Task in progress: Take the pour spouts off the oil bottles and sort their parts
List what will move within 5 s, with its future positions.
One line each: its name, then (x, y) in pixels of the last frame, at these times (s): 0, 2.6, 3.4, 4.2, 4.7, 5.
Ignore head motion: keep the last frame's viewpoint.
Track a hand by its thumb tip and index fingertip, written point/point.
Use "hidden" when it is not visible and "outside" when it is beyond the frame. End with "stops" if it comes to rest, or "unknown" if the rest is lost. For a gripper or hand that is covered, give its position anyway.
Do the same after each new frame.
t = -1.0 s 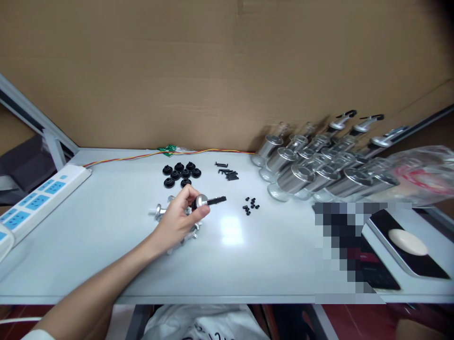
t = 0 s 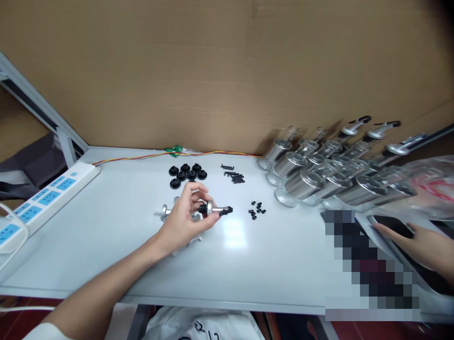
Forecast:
silver pour spout body: (212, 209) (222, 194) (218, 191) (218, 191) (222, 196) (221, 209)
black spout lever: (226, 211) (229, 189) (243, 180) stops
small black spout tip cap: (230, 210) hidden hidden (220, 186) (228, 191) (234, 203)
round black stopper: (203, 209) hidden (213, 195) (212, 205) (213, 204) (212, 210)
left hand: (217, 212)/(209, 200) (222, 196)/(230, 180) (224, 197)/(221, 184) (219, 207)/(219, 203) (218, 209)/(222, 202) (215, 217)/(219, 206)

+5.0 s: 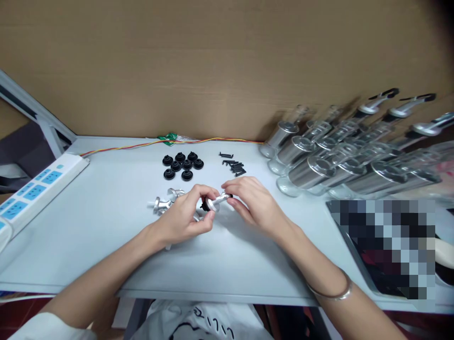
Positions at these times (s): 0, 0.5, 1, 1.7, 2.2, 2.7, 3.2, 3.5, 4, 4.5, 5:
silver pour spout body: (215, 202) (224, 206) (210, 196) (213, 197) (218, 203) (227, 202) (224, 207) (223, 201) (228, 209) (249, 186) (224, 191)
small black spout tip cap: (230, 195) (236, 202) (258, 174) (247, 193) hidden hidden hidden hidden hidden hidden hidden
round black stopper: (205, 204) hidden hidden hidden (208, 206) (219, 204) (219, 207) (217, 201) (219, 208) (198, 175) (198, 173)
left hand: (209, 211)/(212, 200) (213, 213)/(219, 215) (209, 208)/(207, 206) (212, 207)/(210, 204) (214, 211)/(210, 194) (219, 210)/(219, 203) (216, 205)/(212, 204) (216, 199)/(210, 202) (220, 198)/(204, 215) (198, 177)/(197, 175) (199, 175)/(202, 166)
right hand: (230, 198)/(223, 195) (238, 190)/(247, 212) (262, 172)/(257, 167) (252, 193)/(248, 195) (237, 198)/(236, 192) (231, 196)/(239, 211) (223, 203)/(223, 220) (226, 203)/(223, 211) (234, 212)/(225, 214) (256, 190)/(248, 183) (233, 197)/(225, 191)

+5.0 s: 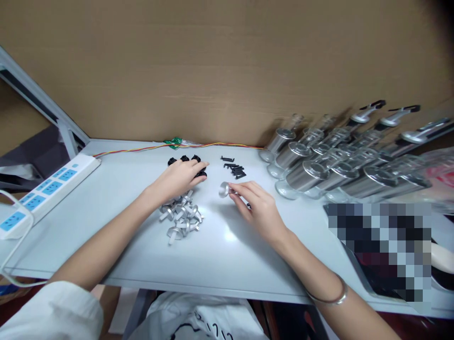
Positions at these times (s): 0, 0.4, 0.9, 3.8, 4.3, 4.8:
silver pour spout body: (225, 190) (203, 204) (193, 211) stops
glass oil bottle with steel sleeve: (338, 139) (338, 139) (338, 139) (296, 172) (223, 206) (223, 204)
silver pour spout body: (362, 115) (362, 115) (362, 115) (416, 85) (233, 184) (228, 177)
black spout lever: (374, 105) (374, 105) (374, 105) hidden (247, 171) (238, 163)
left hand: (202, 175)/(205, 168) (197, 207)/(201, 194) (190, 230)/(198, 202) (176, 189)/(187, 189) (221, 208)/(229, 178) (234, 191)/(239, 178)
right hand: (234, 195)/(226, 190) (211, 214)/(209, 209) (202, 240)/(194, 211) (401, 108)/(434, 38) (226, 197)/(234, 162) (221, 174)/(209, 176)

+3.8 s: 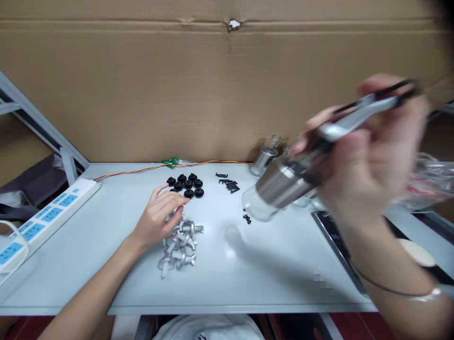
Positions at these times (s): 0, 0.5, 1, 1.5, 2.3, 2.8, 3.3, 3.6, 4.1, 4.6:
glass oil bottle with steel sleeve: (278, 187) (222, 220) (222, 217) (220, 217) (223, 219) (225, 215) (213, 200) (158, 152) (168, 160) (164, 157)
silver pour spout body: (346, 123) (230, 199) (225, 192) (222, 195) (227, 195) (240, 177) (270, 152) (274, 151) (271, 152) (227, 177)
black spout lever: (379, 94) (236, 190) (230, 185) (231, 192) (239, 176) (248, 161) (275, 139) (283, 135) (278, 136) (236, 166)
round black stopper: (323, 147) hidden hidden hidden hidden (238, 186) (269, 160) (269, 157) (266, 158) (223, 183)
left hand: (179, 207)/(188, 206) (220, 222)/(225, 195) (230, 205)/(233, 194) (229, 203)/(232, 197) (231, 209)/(233, 186) (233, 210)/(237, 202) (215, 184)/(218, 172) (156, 130)/(153, 125) (164, 138)/(162, 137) (155, 130)/(156, 129)
right hand: (319, 150)/(330, 112) (224, 211)/(228, 182) (218, 192)/(208, 194) (219, 192)/(214, 195) (234, 179)/(218, 194) (249, 156)/(226, 172) (274, 134)/(263, 144) (282, 131)/(269, 141) (276, 133)/(267, 142) (226, 167)/(227, 169)

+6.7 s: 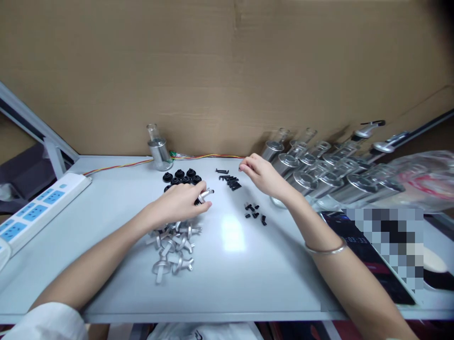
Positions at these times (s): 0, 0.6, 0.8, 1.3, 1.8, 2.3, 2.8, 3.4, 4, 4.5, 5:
silver pour spout body: (205, 195) (206, 208) (207, 211) (208, 210) (217, 200) (231, 205) (232, 209) (215, 199) (212, 198) stops
small black spout tip cap: (212, 191) (215, 205) (216, 208) (216, 208) (224, 207) (233, 206) (244, 204) (248, 194) hidden hidden hidden
round black stopper: (198, 201) (198, 213) (199, 216) (199, 215) (211, 204) hidden hidden (206, 204) stops
left hand: (210, 203)/(202, 201) (207, 219)/(202, 215) (207, 221)/(201, 216) (207, 220)/(202, 217) (221, 210)/(214, 208) (232, 216)/(228, 206) (243, 223)/(230, 210) (219, 208)/(212, 205) (216, 208)/(210, 205) stops
right hand: (241, 168)/(240, 174) (235, 177)/(226, 170) (229, 181)/(219, 170) (243, 193)/(227, 185) (221, 199)/(231, 205) (243, 203)/(251, 221) (246, 198)/(249, 219) (251, 195)/(246, 196) (244, 210)/(241, 212) (257, 221)/(248, 207) (253, 226)/(248, 219)

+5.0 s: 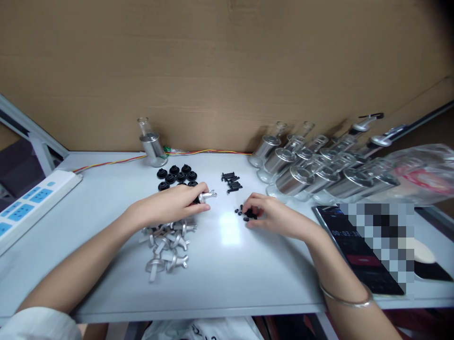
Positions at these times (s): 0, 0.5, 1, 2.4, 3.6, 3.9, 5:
silver pour spout body: (206, 196) (205, 199) (210, 205) (231, 218) (225, 216) (228, 208) hidden
round black stopper: (196, 200) (195, 202) (202, 206) (224, 215) (213, 210) (171, 186) (168, 196)
left hand: (209, 205)/(204, 201) (209, 209)/(203, 205) (213, 217)/(210, 209) (224, 213)/(213, 214) (204, 197)/(191, 206) (168, 188)/(167, 189) (209, 247)/(214, 250)
right hand: (248, 222)/(243, 215) (239, 216)/(236, 221) (234, 213)/(232, 210) (231, 212)/(237, 232) (230, 210)/(235, 234) (231, 207)/(229, 220) (244, 226)/(235, 209)

